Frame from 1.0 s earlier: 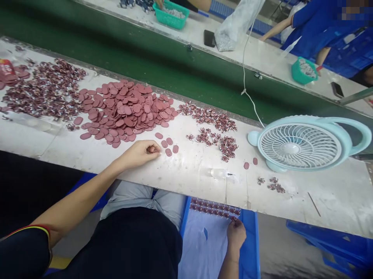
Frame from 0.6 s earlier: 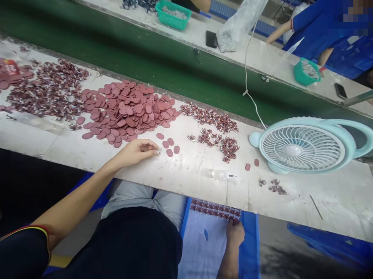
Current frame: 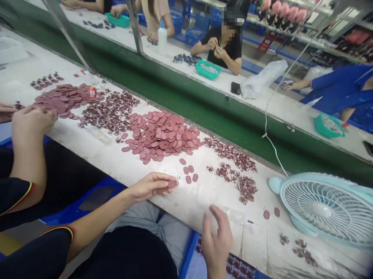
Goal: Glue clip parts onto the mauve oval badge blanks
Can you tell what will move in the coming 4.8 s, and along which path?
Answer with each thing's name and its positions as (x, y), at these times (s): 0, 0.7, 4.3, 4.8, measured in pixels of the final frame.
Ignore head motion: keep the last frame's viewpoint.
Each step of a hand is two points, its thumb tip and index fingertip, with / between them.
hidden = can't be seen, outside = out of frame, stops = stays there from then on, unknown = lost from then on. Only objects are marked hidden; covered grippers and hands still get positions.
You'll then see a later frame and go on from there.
mauve oval badge blank: (173, 184) (164, 182) (186, 205) (185, 206)
bunch of small metal clip parts: (226, 173) (224, 170) (208, 198) (208, 198)
left hand: (170, 184)/(174, 181) (159, 183)/(163, 179) (183, 204)/(190, 201) (182, 204)/(188, 201)
right hand: (204, 203)/(209, 195) (210, 165)/(224, 162) unknown

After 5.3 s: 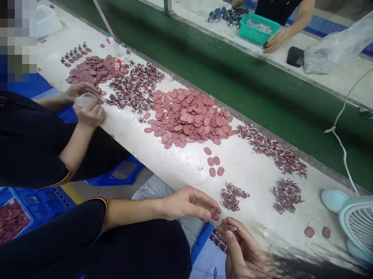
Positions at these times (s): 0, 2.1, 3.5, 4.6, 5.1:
clear glue bottle with needle tip: hidden (274, 239) (288, 248) (258, 256) (260, 251)
mauve oval badge blank: (212, 172) (210, 177) (209, 204) hidden (215, 189)
left hand: (212, 219)/(219, 208) (209, 179)/(208, 176) (212, 201)/(215, 197) (220, 238)/(224, 234) (212, 191)/(213, 184)

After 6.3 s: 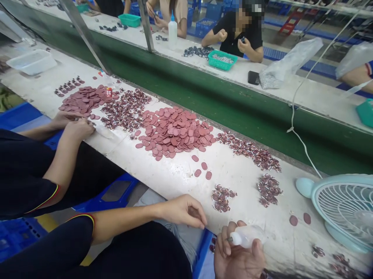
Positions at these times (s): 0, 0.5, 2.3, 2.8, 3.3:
clear glue bottle with needle tip: (248, 236) (245, 207) hidden hidden (273, 238)
mauve oval badge blank: hidden (193, 208) (207, 226) (207, 225) (196, 208)
left hand: (205, 231)/(206, 226) (190, 212)/(201, 206) (204, 228)/(213, 222) (204, 226)/(213, 221) (194, 209)/(201, 204)
right hand: (258, 237)/(240, 223) (252, 203)/(240, 198) unknown

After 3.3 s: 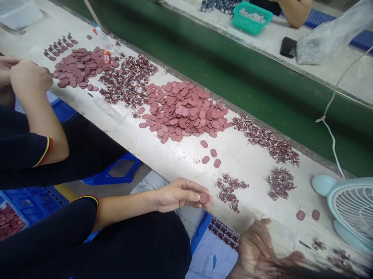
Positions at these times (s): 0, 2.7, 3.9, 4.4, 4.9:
clear glue bottle with needle tip: (283, 234) (283, 234) (283, 234) (276, 233) (270, 245)
mauve oval badge blank: (203, 198) (230, 261) (220, 253) hidden hidden
mauve oval badge blank: (204, 143) (205, 176) (192, 177) hidden hidden
small metal clip part: hidden (230, 258) (221, 251) hidden hidden
left hand: (202, 199)/(209, 194) (204, 182)/(211, 179) (209, 194)/(205, 185) (208, 203)/(206, 199) unknown
right hand: (286, 249)/(253, 240) (229, 267)/(233, 264) (222, 256)/(225, 254) (281, 240)/(269, 223) (273, 251)/(263, 228)

